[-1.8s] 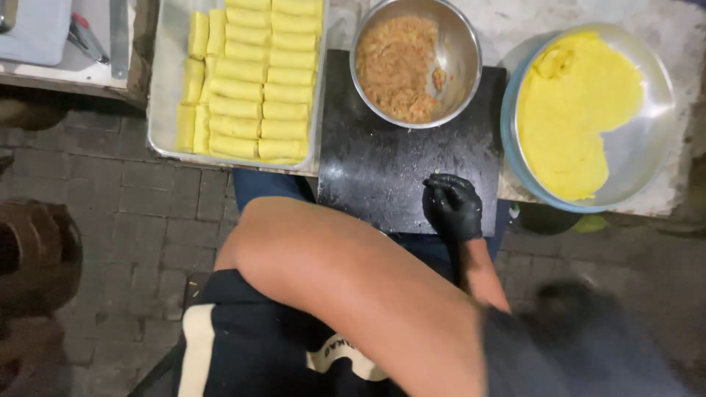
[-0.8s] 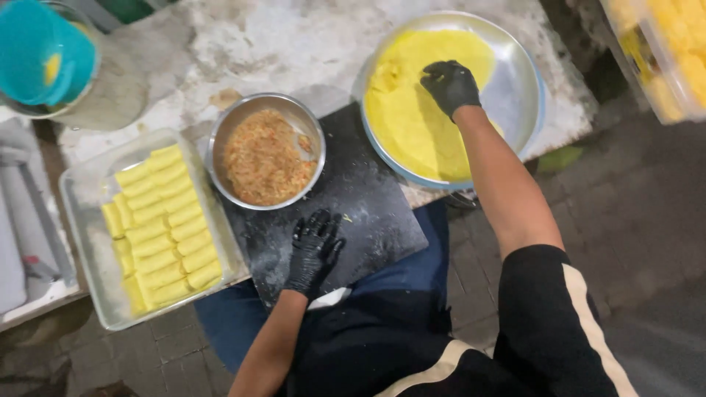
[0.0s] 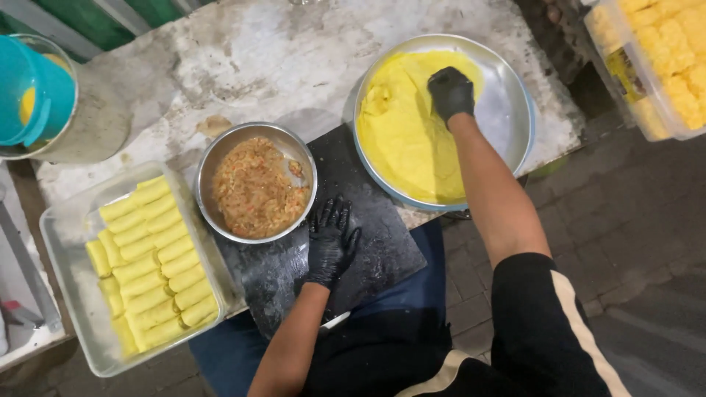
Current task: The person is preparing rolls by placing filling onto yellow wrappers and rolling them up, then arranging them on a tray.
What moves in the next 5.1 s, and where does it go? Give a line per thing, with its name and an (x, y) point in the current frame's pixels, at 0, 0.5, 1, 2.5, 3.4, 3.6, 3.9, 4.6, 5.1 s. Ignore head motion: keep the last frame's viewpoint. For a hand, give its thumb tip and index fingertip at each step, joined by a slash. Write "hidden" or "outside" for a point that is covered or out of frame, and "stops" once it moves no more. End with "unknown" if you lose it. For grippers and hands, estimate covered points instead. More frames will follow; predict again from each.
thin yellow wrapper: (461, 68) (446, 82) (466, 77) (307, 278) (297, 277) (293, 279) (307, 289) (294, 279) (306, 290)
left hand: (357, 229)/(348, 203) (351, 229)/(349, 211) (352, 230)/(349, 216) (272, 289)/(268, 273) (293, 310)/(275, 294) (286, 300)/(257, 294) (273, 301)/(265, 303) (290, 300)/(279, 288) (287, 264)/(283, 258)
right hand: (435, 79)/(433, 81) (443, 74)/(447, 75) (482, 63)/(485, 59) (315, 283)/(312, 269) (323, 303)/(319, 293) (294, 298)/(286, 282) (278, 297)/(254, 300) (289, 280)/(291, 264) (330, 279)/(331, 269)

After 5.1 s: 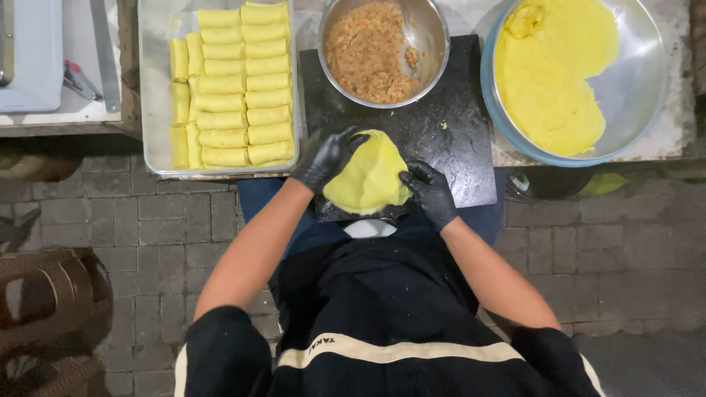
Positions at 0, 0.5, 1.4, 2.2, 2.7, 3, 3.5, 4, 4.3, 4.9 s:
thin yellow wrapper: (368, 174) (390, 161) (380, 154) stops
portion of orange-brown filling: hidden hidden hidden (374, 91) (379, 102) (382, 90) (391, 146) (379, 172) (376, 178) (383, 178)
left hand: (368, 136)/(367, 129) (381, 114)/(376, 112) (369, 131)/(370, 114) (360, 107)/(361, 104) (367, 111)/(365, 110) (367, 112)/(357, 98) (372, 149)/(367, 140) (368, 184)/(370, 180) (369, 185)/(367, 178) (380, 187)/(381, 166)
right hand: (399, 171)/(402, 163) (431, 159)/(430, 151) (416, 77)/(411, 57) (366, 97)/(371, 93) (380, 118)/(371, 95) (387, 101)/(378, 77) (398, 137)/(390, 127) (370, 180)/(369, 163) (375, 182)/(372, 170) (391, 181)/(395, 172)

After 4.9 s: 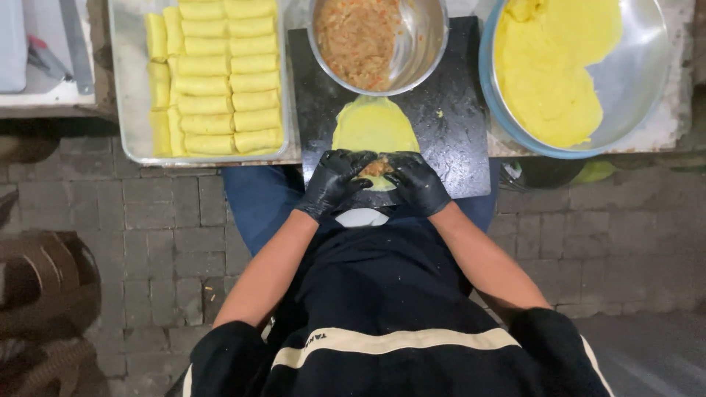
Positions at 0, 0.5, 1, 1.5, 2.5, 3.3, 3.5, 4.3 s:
left hand: (373, 178)/(374, 156) (383, 180)/(385, 164) (388, 180)/(393, 168) (357, 172)/(358, 153) (368, 191)/(362, 190) (367, 187)/(360, 186) (376, 182)/(364, 182) (368, 162)/(359, 144)
right hand: (384, 172)/(388, 164) (394, 174)/(398, 166) (410, 167)/(413, 161) (444, 39)/(449, 15) (395, 191)/(397, 176) (386, 193)/(401, 185) (386, 180)/(395, 177) (374, 169)/(373, 158)

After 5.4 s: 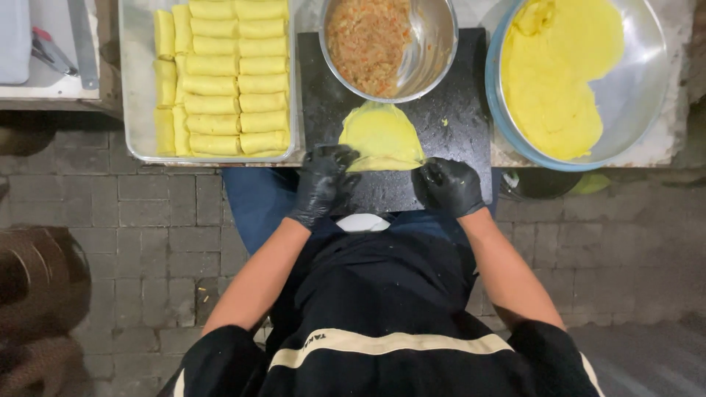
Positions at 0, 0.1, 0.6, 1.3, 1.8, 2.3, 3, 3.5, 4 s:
thin yellow wrapper: (382, 139) (382, 138) (373, 134) (367, 138) (372, 136) (376, 134) stops
left hand: (356, 169)/(361, 154) (377, 173)/(380, 150) (369, 175)/(368, 150) (337, 178)/(340, 177) (353, 170)/(352, 164) (367, 175)/(371, 169) (368, 137)/(372, 119) (382, 154)/(365, 126) (373, 142)/(369, 126)
right hand: (419, 176)/(423, 166) (416, 172)/(422, 161) (372, 176)/(374, 165) (369, 175)/(369, 162) (373, 174)/(370, 164) (372, 172)/(366, 159) (373, 142)/(381, 115) (387, 160)/(396, 141) (381, 143)/(385, 131)

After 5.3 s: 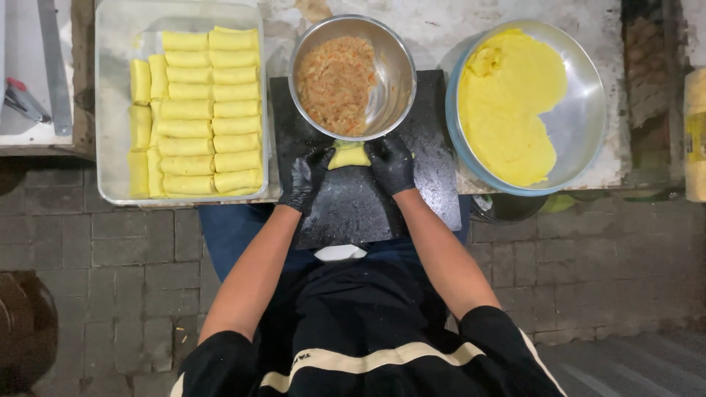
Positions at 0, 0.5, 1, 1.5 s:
thin yellow wrapper: (350, 156) (349, 157) (346, 151) (349, 178)
left hand: (339, 144)/(328, 142) (332, 156)/(321, 141) (348, 156)/(344, 141) (345, 189)/(336, 170)
right hand: (369, 145)/(372, 140) (353, 165)/(353, 151) (351, 162)/(364, 147) (353, 190)/(362, 175)

